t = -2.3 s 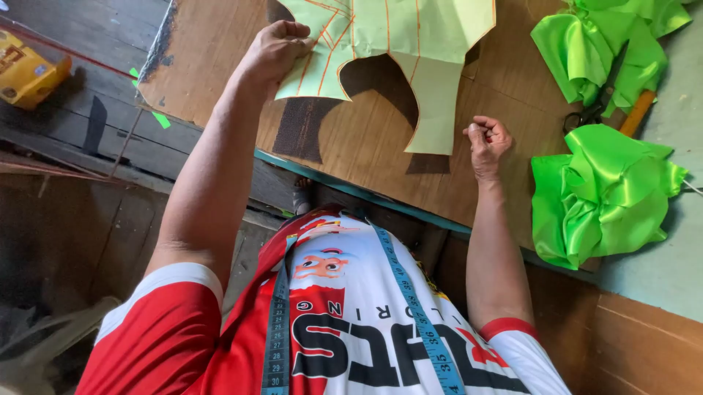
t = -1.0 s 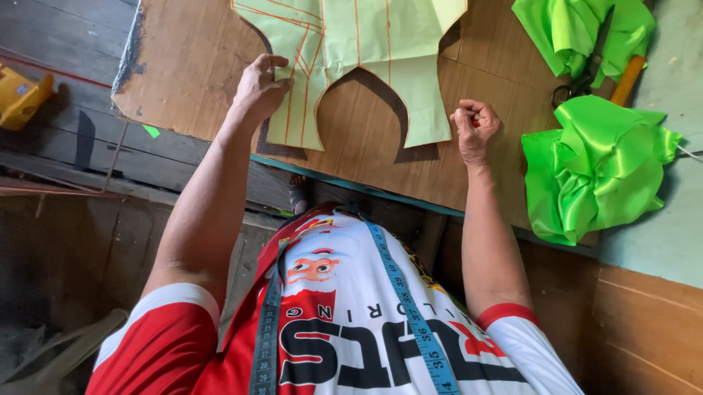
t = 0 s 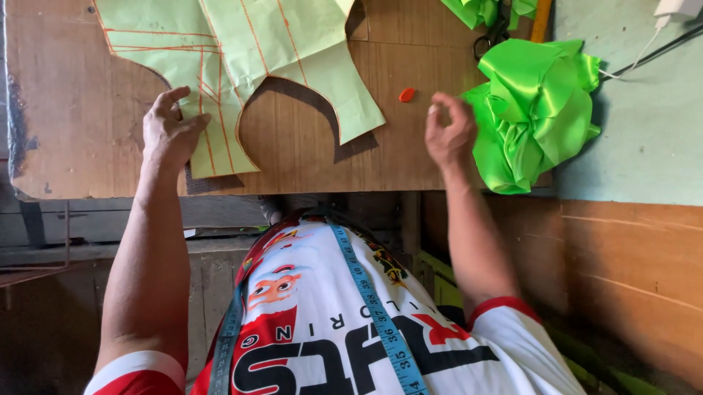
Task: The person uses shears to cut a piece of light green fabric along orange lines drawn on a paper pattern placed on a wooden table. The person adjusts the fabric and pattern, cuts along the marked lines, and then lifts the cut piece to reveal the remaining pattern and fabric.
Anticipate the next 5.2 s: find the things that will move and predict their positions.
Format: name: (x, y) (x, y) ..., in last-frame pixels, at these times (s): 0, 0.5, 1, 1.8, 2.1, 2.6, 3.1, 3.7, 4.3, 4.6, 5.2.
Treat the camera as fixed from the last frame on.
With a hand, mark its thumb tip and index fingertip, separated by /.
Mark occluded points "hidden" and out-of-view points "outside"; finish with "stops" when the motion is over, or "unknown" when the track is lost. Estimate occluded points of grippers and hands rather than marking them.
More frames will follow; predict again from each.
light green paper pattern with orange lines: (247, 46) (248, 52) (247, 45) (245, 49) (252, 54) (270, 61) (277, 65) (274, 70) (338, 39) (256, 21) (259, 52)
black-handled tailor's shears: (497, 27) (498, 23) (503, 12) (474, 77) (455, 117) (450, 115) (446, 115) stops
left hand: (202, 118)/(180, 88) (206, 117)/(186, 91) (215, 117)/(201, 88) (234, 127)/(216, 91) (242, 128)/(228, 96) (240, 134)/(190, 107) (272, 142)/(255, 133) (264, 141)/(247, 125) (233, 30)/(243, 20) (222, 115)/(211, 89) (246, 138)/(236, 126)
right hand: (437, 107)/(435, 97) (492, 48)/(500, 36) (484, 49)/(503, 57) (443, 143)/(444, 122) (438, 176)/(439, 162) stops

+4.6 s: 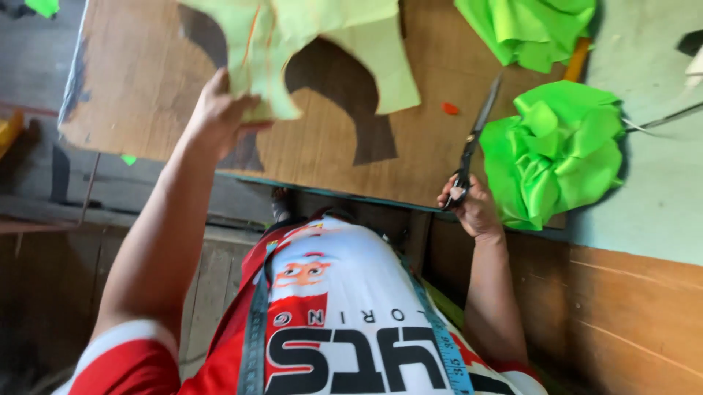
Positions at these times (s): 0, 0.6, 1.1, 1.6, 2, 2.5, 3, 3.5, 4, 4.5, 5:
light green paper pattern with orange lines: (308, 20) (304, 49) (306, 54) (308, 51) (305, 44) (306, 41) (301, 29) (284, 35) (282, 29) (282, 26) (272, 24)
left hand: (258, 98)/(253, 73) (275, 125)/(268, 112) (279, 126)/(271, 112) (283, 132)/(273, 119) (282, 132)/(271, 119) (284, 124)/(266, 94) (273, 131)/(250, 91) (254, 150)/(236, 113) (245, 131)/(229, 111) (245, 135)/(234, 111) (239, 122)/(225, 97)

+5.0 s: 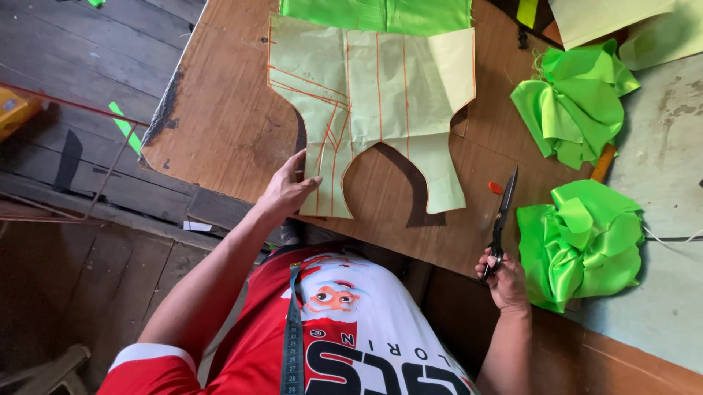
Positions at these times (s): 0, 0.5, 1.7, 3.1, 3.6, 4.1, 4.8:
left hand: (322, 178)/(308, 150) (313, 135)/(285, 102) (312, 136)/(279, 101) (313, 138)/(280, 100) (312, 137)/(280, 101) (295, 124)/(272, 104) (276, 72)/(248, 42)

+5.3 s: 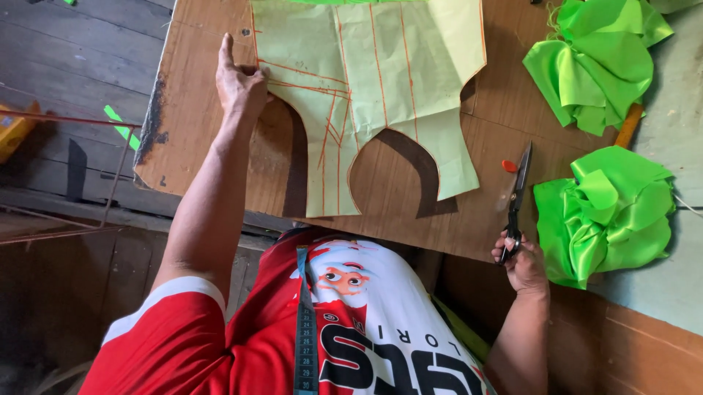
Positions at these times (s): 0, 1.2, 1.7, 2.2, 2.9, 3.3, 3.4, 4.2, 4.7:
light green paper pattern with orange lines: (371, 83) (371, 82) (371, 83) (375, 101) (385, 97) (383, 102) (383, 99) (385, 97) (380, 109)
black-handled tailor's shears: (514, 200) (515, 199) (516, 198) (517, 199) (399, 257) (384, 272) (379, 277) (369, 272) (368, 268)
left hand: (263, 73)/(222, 34) (260, 70)/(228, 38) (263, 68)/(217, 42) (323, 164)/(293, 116) (337, 170)/(322, 144) (334, 166)/(323, 146) (335, 168)/(325, 147) (343, 176)/(329, 149) (348, 180)/(329, 143)
right hand: (507, 239)/(502, 234) (508, 239)/(503, 234) (508, 238)/(504, 232) (509, 234)/(504, 230) (397, 316)/(400, 298) (370, 335)/(380, 311) (375, 338)/(381, 320) (372, 325)/(371, 295) (377, 321)/(366, 299)

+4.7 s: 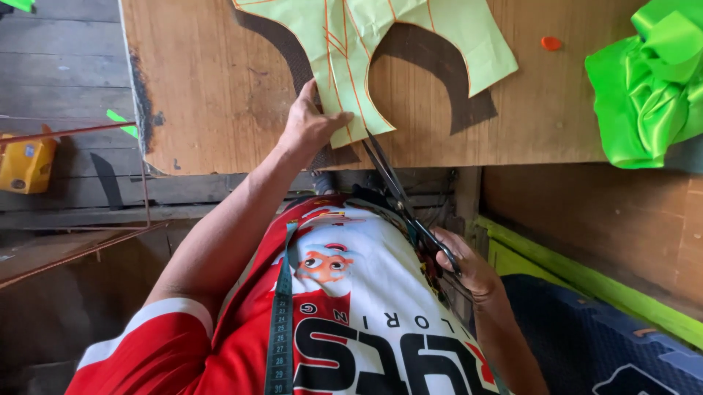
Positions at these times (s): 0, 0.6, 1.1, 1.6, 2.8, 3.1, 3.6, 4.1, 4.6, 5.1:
light green paper pattern with orange lines: (376, 16) (351, 67) (349, 83) (348, 88) (348, 80) (350, 80) (347, 83) (346, 78) stops
black-handled tailor's shears: (403, 204) (398, 192) (395, 193) (394, 192) (391, 189) (391, 191) (389, 192) (387, 183) (385, 180) (380, 173)
left hand: (359, 114)/(327, 78) (361, 121)/(350, 101) (362, 116)/(350, 103) (361, 116)/(349, 100) (363, 116)/(353, 103) (363, 117)/(353, 104) (362, 119)/(353, 106) (368, 121)/(353, 107) (353, 103)/(346, 93) (352, 106)/(342, 90)
right hand: (426, 255)/(408, 235) (421, 246)/(408, 242) (419, 251)/(408, 245) (407, 250)/(405, 244) (404, 248)/(397, 244) (403, 246)/(398, 246) (399, 248)/(400, 245) (393, 231)/(393, 232) (396, 234)/(396, 233) (396, 229)/(391, 229)

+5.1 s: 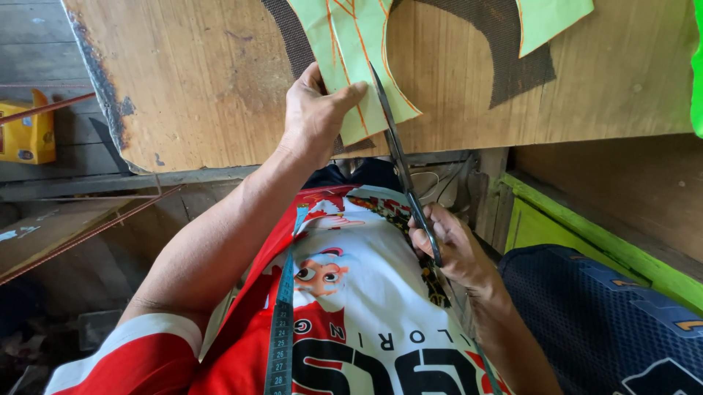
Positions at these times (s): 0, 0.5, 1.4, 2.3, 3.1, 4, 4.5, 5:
light green paper pattern with orange lines: (349, 44) (348, 35) (342, 26) (339, 15) (339, 11) (338, 1) (342, 1) (332, 1)
black-handled tailor's shears: (400, 167) (398, 160) (393, 149) (389, 143) (389, 145) (396, 158) (395, 166) (384, 154)
left hand: (363, 86)/(351, 62) (364, 92)/(352, 73) (375, 92)/(356, 79) (344, 57)/(339, 68) (344, 60)/(336, 73) (343, 21)/(334, 36) (351, 23)/(344, 40) (347, 21)/(332, 50)
right hand: (418, 239)/(411, 232) (412, 227)/(406, 225) (404, 210)/(400, 214) (406, 206)/(400, 205) (402, 202)/(397, 202) (406, 204)/(399, 205) (400, 202)/(391, 204) (392, 201)/(383, 204)

